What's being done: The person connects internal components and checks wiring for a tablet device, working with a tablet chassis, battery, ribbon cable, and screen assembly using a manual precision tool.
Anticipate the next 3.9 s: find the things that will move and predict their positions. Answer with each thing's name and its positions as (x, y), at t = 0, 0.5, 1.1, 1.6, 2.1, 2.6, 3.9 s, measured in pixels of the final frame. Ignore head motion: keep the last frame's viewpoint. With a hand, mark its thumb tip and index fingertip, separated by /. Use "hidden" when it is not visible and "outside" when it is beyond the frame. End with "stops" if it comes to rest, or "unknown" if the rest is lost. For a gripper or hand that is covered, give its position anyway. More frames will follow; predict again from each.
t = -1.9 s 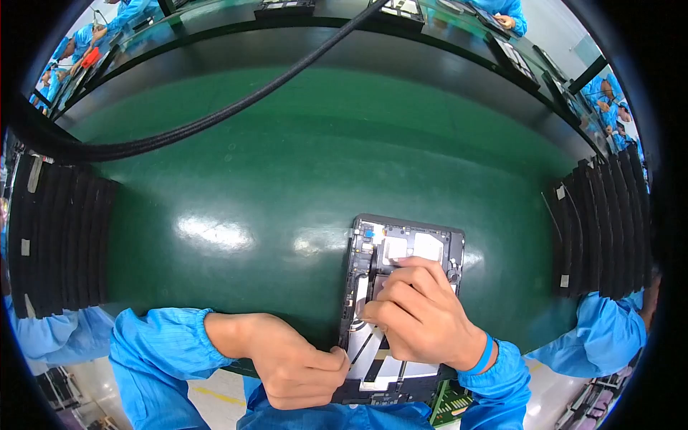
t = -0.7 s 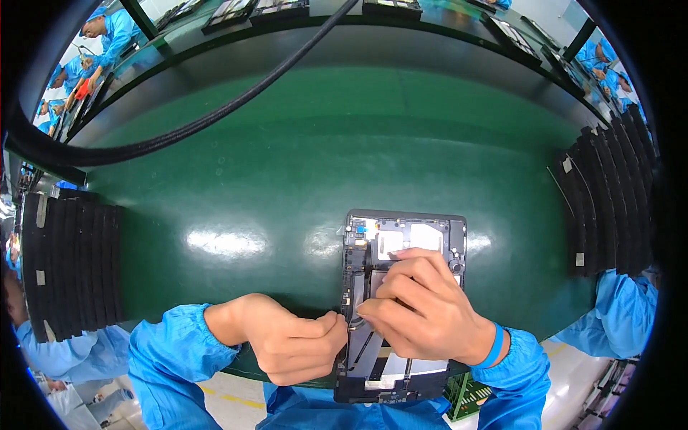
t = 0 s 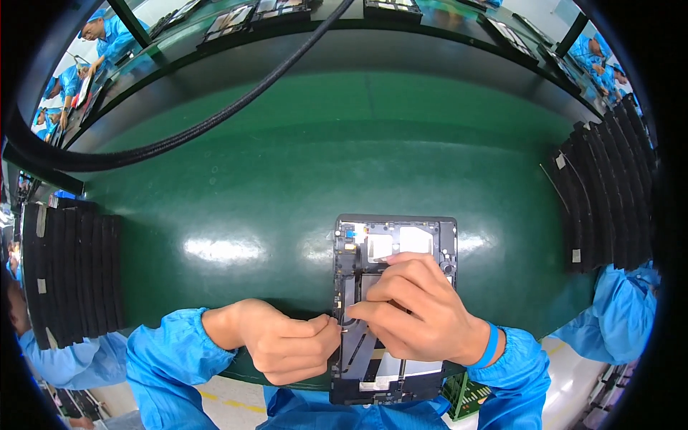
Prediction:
open tablet chassis on black tray: (393, 310) (398, 319) (400, 313) (397, 314) (392, 320) (385, 318) (267, 68)
left hand: (318, 351)/(316, 337) (322, 335)/(312, 325) (312, 310)/(300, 299) (309, 308)/(306, 296) (312, 300)/(313, 290) (312, 331)/(326, 323) (290, 139)/(307, 110)
right hand: (375, 320)/(359, 308) (359, 279)/(352, 276) (355, 276)/(352, 272) (357, 268)/(356, 261) (346, 266)/(343, 253) (407, 230)/(411, 213) (628, 209)/(647, 182)

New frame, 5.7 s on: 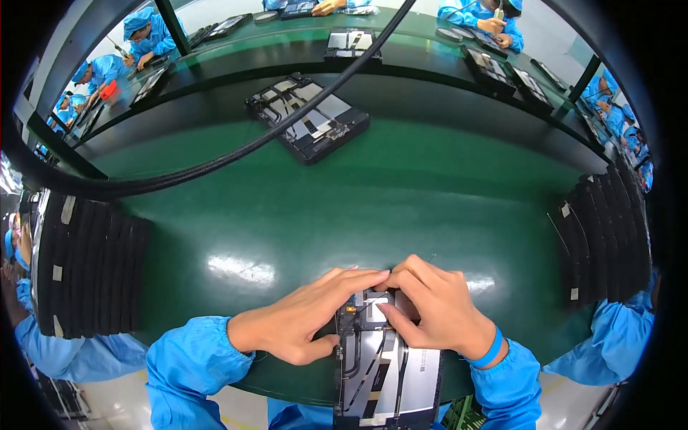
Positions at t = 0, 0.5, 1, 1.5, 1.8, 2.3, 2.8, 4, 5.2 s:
open tablet chassis on black tray: (389, 360) (392, 359) (407, 349) (413, 341) (416, 338) (417, 331) (420, 325) (434, 316) (423, 323)
left hand: (328, 337)/(384, 273) (338, 342)/(395, 284) (350, 339)/(418, 294) (357, 333)/(428, 293) (361, 331)/(424, 283) (360, 325)/(431, 282) (364, 314)/(401, 273) (382, 320)/(416, 294) (413, 344)/(431, 340)
right hand: (384, 306)/(385, 292) (398, 309)/(400, 302) (406, 315)/(411, 308) (411, 311)/(423, 305) (411, 309)/(417, 304) (418, 307)/(424, 304) (422, 315)/(428, 310) (447, 309)/(454, 304) (462, 300)/(469, 295)

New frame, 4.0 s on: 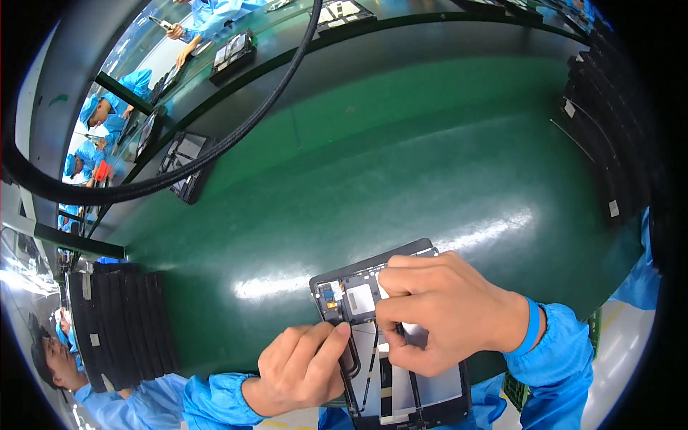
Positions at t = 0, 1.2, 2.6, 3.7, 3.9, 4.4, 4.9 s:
open tablet chassis on black tray: (391, 339) (379, 349) stops
left hand: (325, 349)/(343, 324) (359, 377)/(380, 374) (385, 361)/(398, 347) (392, 358)/(404, 340) (391, 355)/(403, 339) (394, 354)/(393, 348) (394, 357)/(391, 356)
right hand: (399, 334)/(405, 328) (430, 313)/(440, 305) (436, 316)/(448, 305) (391, 302)/(391, 293) (395, 297)/(387, 273) (430, 314)/(390, 237) (428, 311)/(396, 249)

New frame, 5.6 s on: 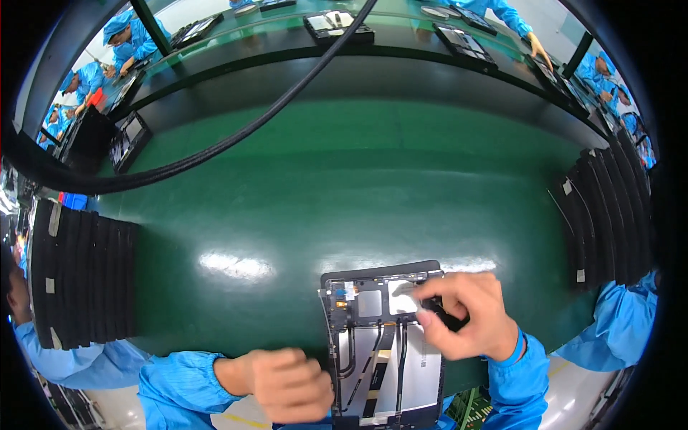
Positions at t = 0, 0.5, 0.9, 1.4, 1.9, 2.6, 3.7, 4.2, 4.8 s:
open tablet chassis on black tray: (384, 346) (384, 348) (382, 354) (392, 341) (391, 337) (389, 336) (392, 332) stops
left hand: (318, 389)/(327, 388) (324, 322)/(326, 316) (315, 325)/(317, 323) (317, 376)/(327, 374) (326, 401)/(331, 394) (323, 395)/(328, 384) (327, 373)/(332, 365) (330, 366)/(330, 353) (337, 332)/(338, 322)
right hand: (421, 313)/(417, 288) (414, 307)/(405, 294) (421, 314)/(416, 305) (369, 379)/(375, 370) (363, 356)/(364, 342) (358, 351)/(359, 339) (360, 344)/(358, 334) (352, 319)/(349, 310) (357, 307)/(358, 298)

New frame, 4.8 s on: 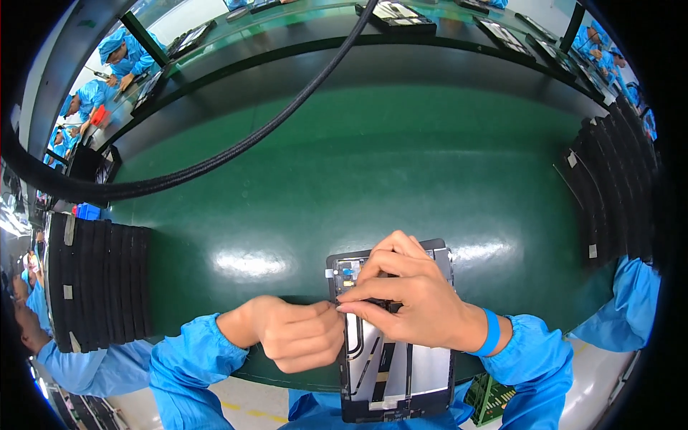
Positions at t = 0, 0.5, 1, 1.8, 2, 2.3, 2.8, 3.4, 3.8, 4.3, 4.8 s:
open tablet chassis on black tray: (393, 331) (368, 334) (363, 341) (368, 342) (361, 351) (381, 340) (381, 209) (303, 86) (276, 94) (213, 119) (213, 119)
open tablet chassis on black tray: hidden hidden hidden hidden hidden hidden hidden (636, 146) (605, 122) (372, 313) (330, 357)
left hand: (331, 337)/(332, 326) (324, 340)/(327, 315) (319, 333)/(325, 318) (323, 333)/(321, 319) (327, 336)/(327, 323) (333, 401)/(345, 400) (363, 286)/(384, 280) (295, 165)/(310, 141) (303, 194)/(311, 164) (331, 277)/(329, 226) (320, 279)/(323, 262)
right hand: (349, 310)/(349, 300) (360, 301)/(358, 297) (362, 297)/(360, 297) (351, 292)/(342, 277) (380, 269)/(371, 220) (441, 207)/(451, 160) (511, 184)/(533, 143) (637, 193)/(646, 156) (594, 207)/(639, 151) (387, 387)/(417, 317) (356, 288)/(347, 269)

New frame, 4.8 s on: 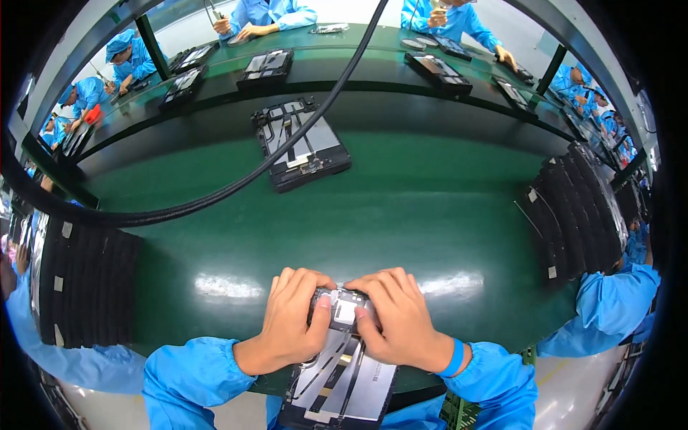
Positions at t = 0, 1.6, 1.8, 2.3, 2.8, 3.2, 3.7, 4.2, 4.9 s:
open tablet chassis on black tray: (342, 363) (364, 350) (363, 351) (367, 351) (367, 349) (367, 347) (370, 347) (377, 345) (388, 343)
left hand: (326, 300)/(328, 285) (313, 347)/(352, 287) (317, 350)/(356, 288) (315, 351)/(358, 285) (316, 348)/(358, 286) (316, 344)/(353, 279) (307, 350)/(332, 323) (306, 353)/(321, 343) (349, 371)/(332, 363)
right hand: (359, 307)/(352, 289) (352, 329)/(353, 315) (351, 334)/(352, 321) (350, 328)/(350, 320) (362, 324)/(355, 319) (360, 321)/(355, 319) (376, 333)/(371, 336) (384, 337)/(380, 344) (392, 332)/(391, 335)

